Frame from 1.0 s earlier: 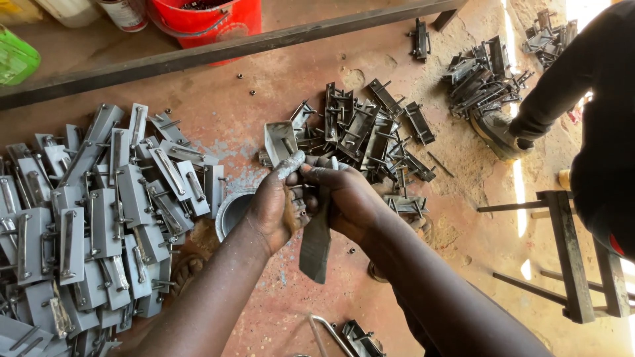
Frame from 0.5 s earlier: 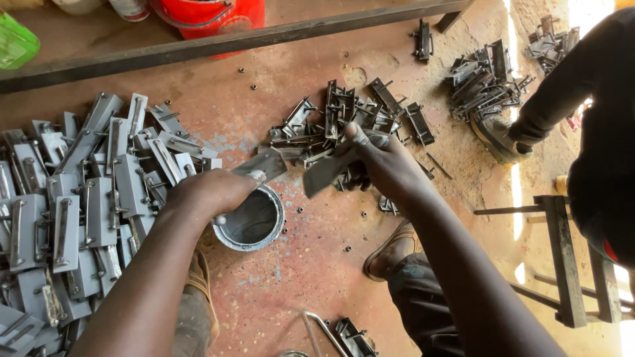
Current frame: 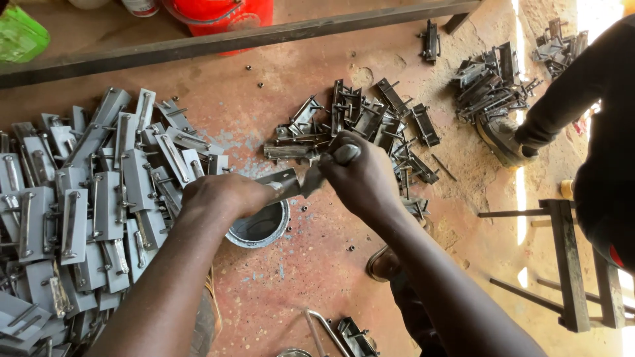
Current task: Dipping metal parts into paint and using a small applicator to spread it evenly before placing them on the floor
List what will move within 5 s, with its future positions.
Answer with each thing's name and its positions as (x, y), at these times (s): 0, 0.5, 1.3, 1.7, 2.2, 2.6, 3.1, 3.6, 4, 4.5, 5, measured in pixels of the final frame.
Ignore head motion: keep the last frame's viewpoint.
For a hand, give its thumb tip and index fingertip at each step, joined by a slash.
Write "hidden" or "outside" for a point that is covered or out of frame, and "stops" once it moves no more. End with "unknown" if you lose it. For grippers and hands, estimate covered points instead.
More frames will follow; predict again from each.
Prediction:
gray metal angle bracket with rod: (275, 186) (271, 186) (275, 135) (237, 106) (211, 87) (212, 86) (216, 89) (262, 164) (256, 243) (336, 285) (336, 285)
gray paint-covered brush: (319, 173) (313, 173) (402, 90) (377, 110) (338, 144) (344, 137) (332, 148) (379, 173) (392, 162) (389, 173) (417, 164)
left hand: (277, 191)/(238, 193) (279, 185)/(230, 186) (329, 156)/(304, 132) (294, 142)/(239, 88) (275, 127)/(220, 68) (264, 128)/(216, 68) (252, 127)/(213, 64) (260, 197)/(247, 165) (257, 211)/(251, 207) (270, 208)/(261, 204) (274, 205)/(265, 201)
right hand: (323, 160)/(327, 160) (315, 165)/(320, 166) (425, 92)/(412, 92) (405, 102)/(389, 111) (367, 126)/(363, 134) (372, 121)/(364, 127) (359, 128)/(355, 135) (362, 126)/(362, 135) (375, 113)/(383, 122) (372, 119)/(379, 130) (402, 112)/(402, 122)

